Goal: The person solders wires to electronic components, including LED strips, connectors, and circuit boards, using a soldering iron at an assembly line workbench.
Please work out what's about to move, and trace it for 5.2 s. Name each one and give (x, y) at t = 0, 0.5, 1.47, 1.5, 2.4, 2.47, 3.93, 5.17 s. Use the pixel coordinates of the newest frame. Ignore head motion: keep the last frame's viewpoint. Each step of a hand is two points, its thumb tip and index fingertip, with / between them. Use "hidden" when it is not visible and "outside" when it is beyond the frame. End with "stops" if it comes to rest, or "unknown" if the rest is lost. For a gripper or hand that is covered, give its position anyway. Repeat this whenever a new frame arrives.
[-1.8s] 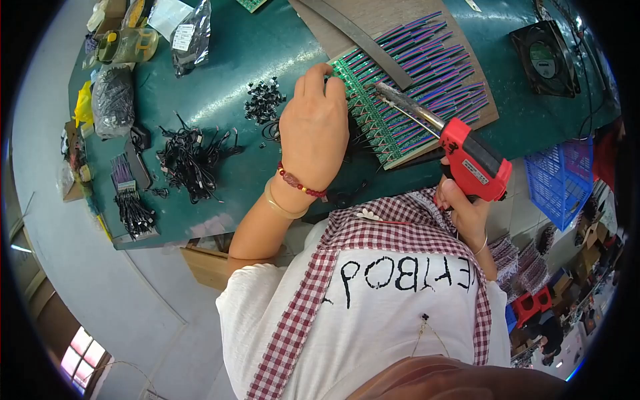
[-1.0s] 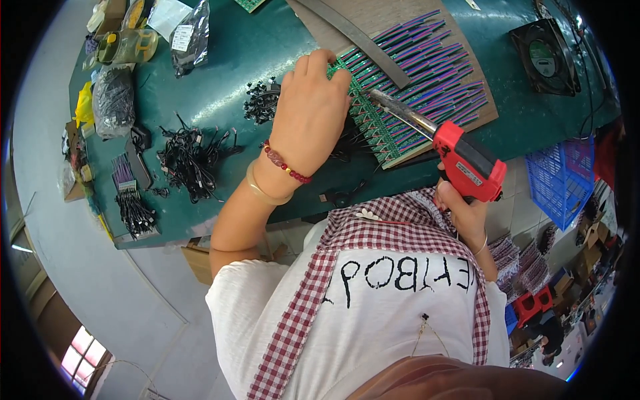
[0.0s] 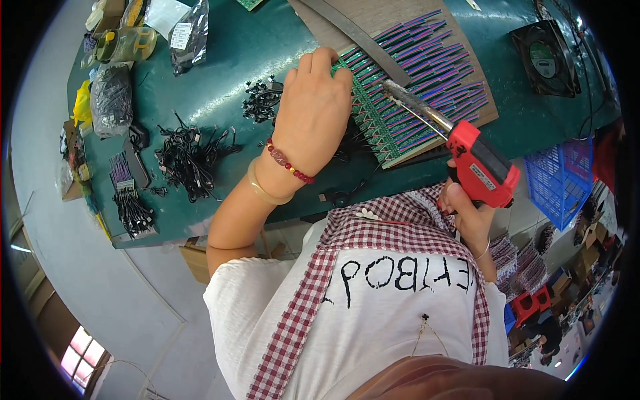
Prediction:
red soldering gun: (471, 156) (495, 143) (477, 82) (465, 80) (431, 86) (425, 89) (452, 138) (458, 141)
black USB cable: hidden hidden (336, 145) (346, 155) (363, 150) (363, 151) (330, 64) (327, 63)
left hand: (341, 94)/(338, 86) (341, 173)/(349, 145) (313, 155)/(320, 157) (333, 166)/(340, 169) (376, 147)/(375, 144) (377, 144)/(375, 139) (330, 83)/(323, 86) (330, 81)/(323, 86)
right hand: (450, 184)/(454, 160) (469, 171)/(469, 146) (450, 134)/(448, 97) (429, 131)/(428, 91) (395, 142)/(402, 118) (397, 135)/(407, 111) (436, 171)/(440, 150) (439, 174)/(442, 149)

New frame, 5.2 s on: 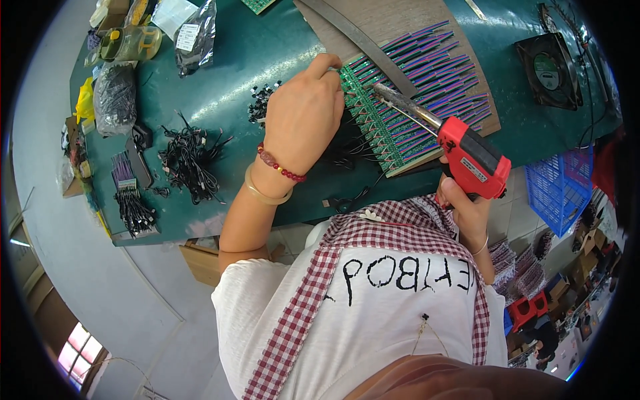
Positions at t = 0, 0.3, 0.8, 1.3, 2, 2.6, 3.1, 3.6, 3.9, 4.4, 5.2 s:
red soldering gun: (461, 151) (462, 151) (458, 154) (456, 154) (456, 154) (471, 154) (485, 153) (500, 146) (516, 137) (513, 120) (509, 82)
black USB cable: hidden hidden hidden hidden hidden hidden hidden hidden hidden (233, 124) (353, 170)
left hand: (337, 89)/(330, 94) (338, 89)/(331, 91) (341, 96)/(336, 94) (342, 98)/(338, 97) (343, 98)/(338, 95) (341, 97)/(338, 95) (344, 99)/(340, 98) (353, 149)/(348, 139) (183, 109)/(178, 118) (248, 108)/(248, 106) (380, 159)/(375, 159)

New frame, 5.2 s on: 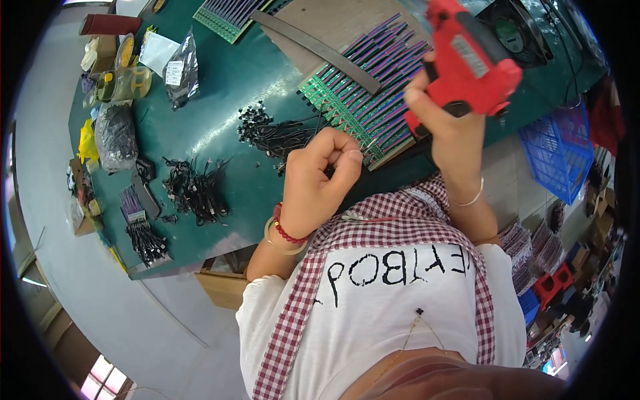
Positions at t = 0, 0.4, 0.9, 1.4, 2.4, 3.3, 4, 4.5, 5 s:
red soldering gun: (461, 52) (408, 80) (407, 83) (417, 81) (429, 119) (433, 124) (428, 132) (427, 137) (443, 132)
black USB cable: (332, 168) (339, 161) (343, 159) (349, 154) (303, 96) (307, 95) (314, 98) hidden hidden
left hand: (355, 154)/(351, 155) (361, 144)/(359, 149) (369, 151)/(363, 147) (364, 142)/(361, 139) (306, 99)/(298, 106) (309, 100)/(301, 104) stops
right hand: (405, 105)/(417, 72) (385, 140)/(388, 109) (386, 141)/(387, 102) (391, 132)/(393, 122) (419, 156)/(417, 136) (422, 163)/(420, 141) (418, 168)/(419, 151) (416, 173)/(419, 161) (425, 169)/(427, 156)

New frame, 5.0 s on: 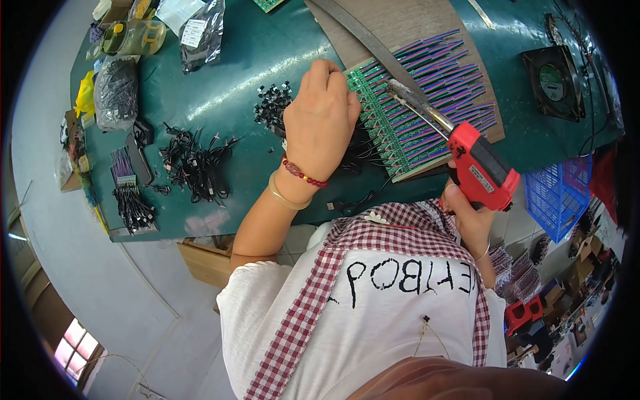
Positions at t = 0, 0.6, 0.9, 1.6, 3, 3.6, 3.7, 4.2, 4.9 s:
red soldering gun: (471, 158) (486, 156) (503, 145) (511, 139) (473, 101) (457, 130) (453, 129) (466, 132) (461, 133)
black USB cable: hidden hidden hidden (190, 147) (248, 123) (246, 120) (244, 121) stops
right hand: (446, 190)/(450, 177) (458, 183)/(465, 158) (477, 171)/(479, 145) (484, 169)/(485, 139) (451, 142)/(453, 127) (444, 162)/(449, 154) (442, 163)/(447, 152) (448, 166)/(454, 153) (444, 167)/(450, 149)

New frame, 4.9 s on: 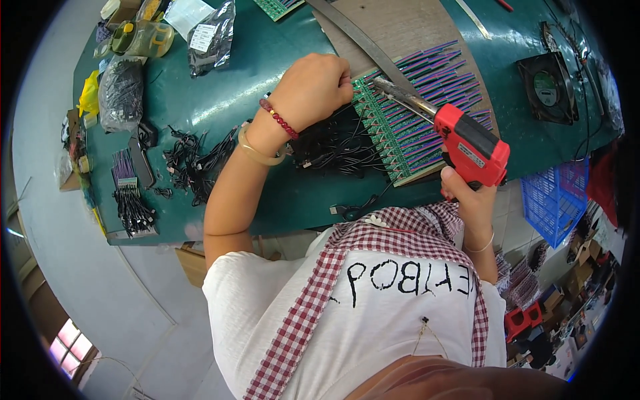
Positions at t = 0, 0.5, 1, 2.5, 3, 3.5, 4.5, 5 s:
red soldering gun: (459, 140) (457, 143) (451, 149) (454, 150) (453, 149) (471, 149) (512, 141) (464, 81)
black USB cable: (245, 125) (247, 124) (250, 123) (249, 124) (250, 124) (250, 123) (305, 108) (359, 133)
left hand: (345, 84)/(339, 81) (343, 86)/(339, 81) (346, 84)/(338, 85) (344, 87)/(337, 88) (346, 87)/(337, 88) (346, 87)/(336, 88) (305, 107)/(311, 96) (382, 129)/(374, 124)
right hand: (442, 172)/(449, 155) (443, 175)/(450, 157) (437, 181)/(442, 167) (438, 180)/(441, 177) (439, 178)/(442, 176) (449, 181)/(454, 158) (486, 165)/(490, 141) (417, 132)/(425, 112)

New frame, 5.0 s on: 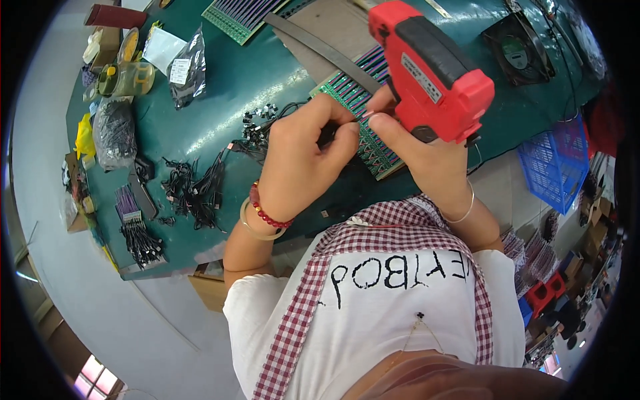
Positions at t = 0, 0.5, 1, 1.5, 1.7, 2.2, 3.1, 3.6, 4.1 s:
red soldering gun: (415, 62) (454, 64) (412, 84) (428, 78) (426, 80) (431, 79) (449, 84) (430, 112) (423, 111)
black USB cable: (326, 134) (313, 143) (337, 146) (340, 145) (341, 145) (348, 144) (302, 116) (304, 99) (302, 91)
left hand: (349, 127)/(340, 123) (338, 133)/(333, 130) (368, 142)/(359, 144) (368, 137)/(362, 140) (371, 138)/(366, 142) (374, 138)/(371, 142) (321, 106)/(315, 104) (310, 92)/(304, 93) (308, 87)/(303, 86)
right hand: (378, 122)/(384, 101) (417, 119)/(418, 104) (392, 131)/(394, 120) (395, 132)/(395, 119) (395, 133)/(396, 120) (397, 136)/(398, 124) (421, 125)/(421, 103) (424, 146)/(423, 136) (417, 145)/(420, 140)

